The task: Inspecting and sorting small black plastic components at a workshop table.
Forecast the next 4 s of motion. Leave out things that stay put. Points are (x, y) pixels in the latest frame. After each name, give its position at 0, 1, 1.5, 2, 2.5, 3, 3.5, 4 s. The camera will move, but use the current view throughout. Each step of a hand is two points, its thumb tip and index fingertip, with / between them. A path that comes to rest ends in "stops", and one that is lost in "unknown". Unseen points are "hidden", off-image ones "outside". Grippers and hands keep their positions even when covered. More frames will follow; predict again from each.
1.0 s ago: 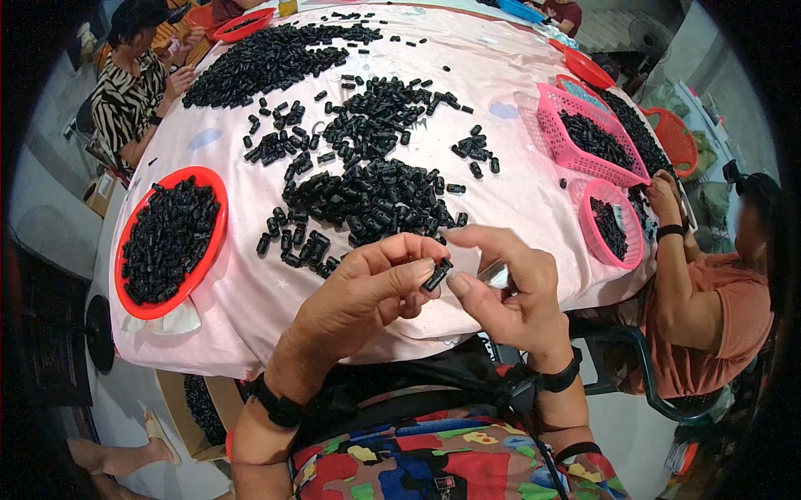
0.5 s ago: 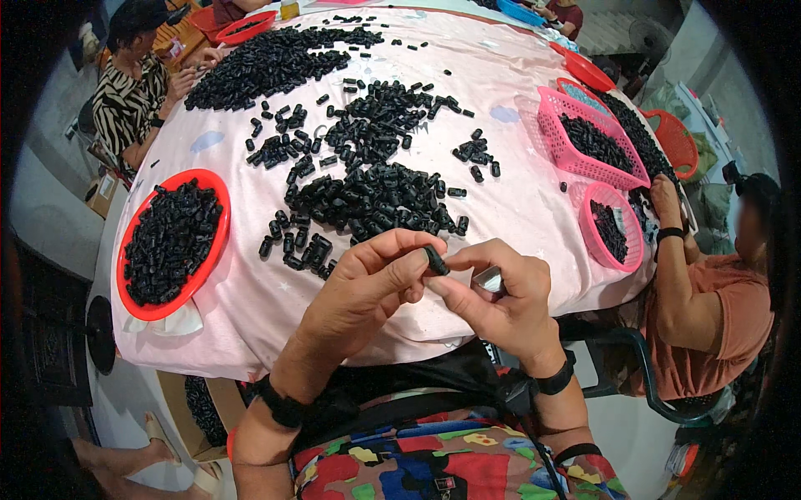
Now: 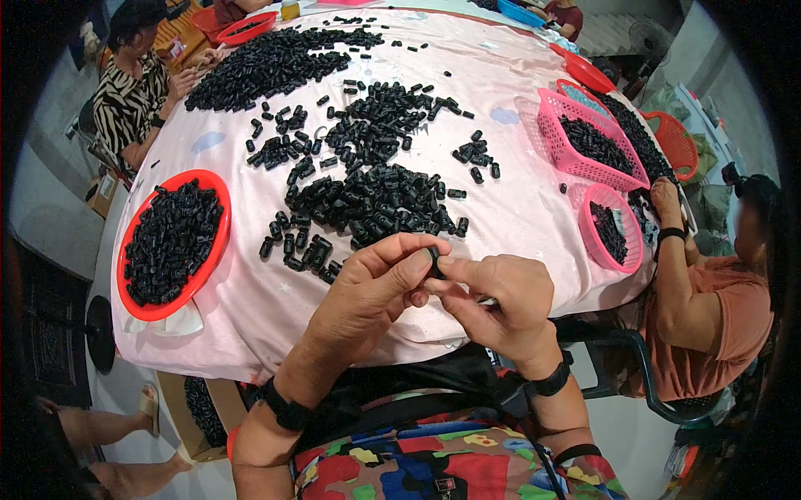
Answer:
small metal trimming blade: (481, 297) (461, 274) (460, 275) (459, 281) (460, 281) (462, 280) (491, 278) (493, 276)
right hand: (443, 294)/(448, 266) (422, 304)/(450, 274) (421, 305)/(449, 274) (421, 305)/(443, 277) (420, 308)/(446, 276) (420, 308)/(444, 275) (444, 286)/(454, 258) (451, 280)/(441, 256)

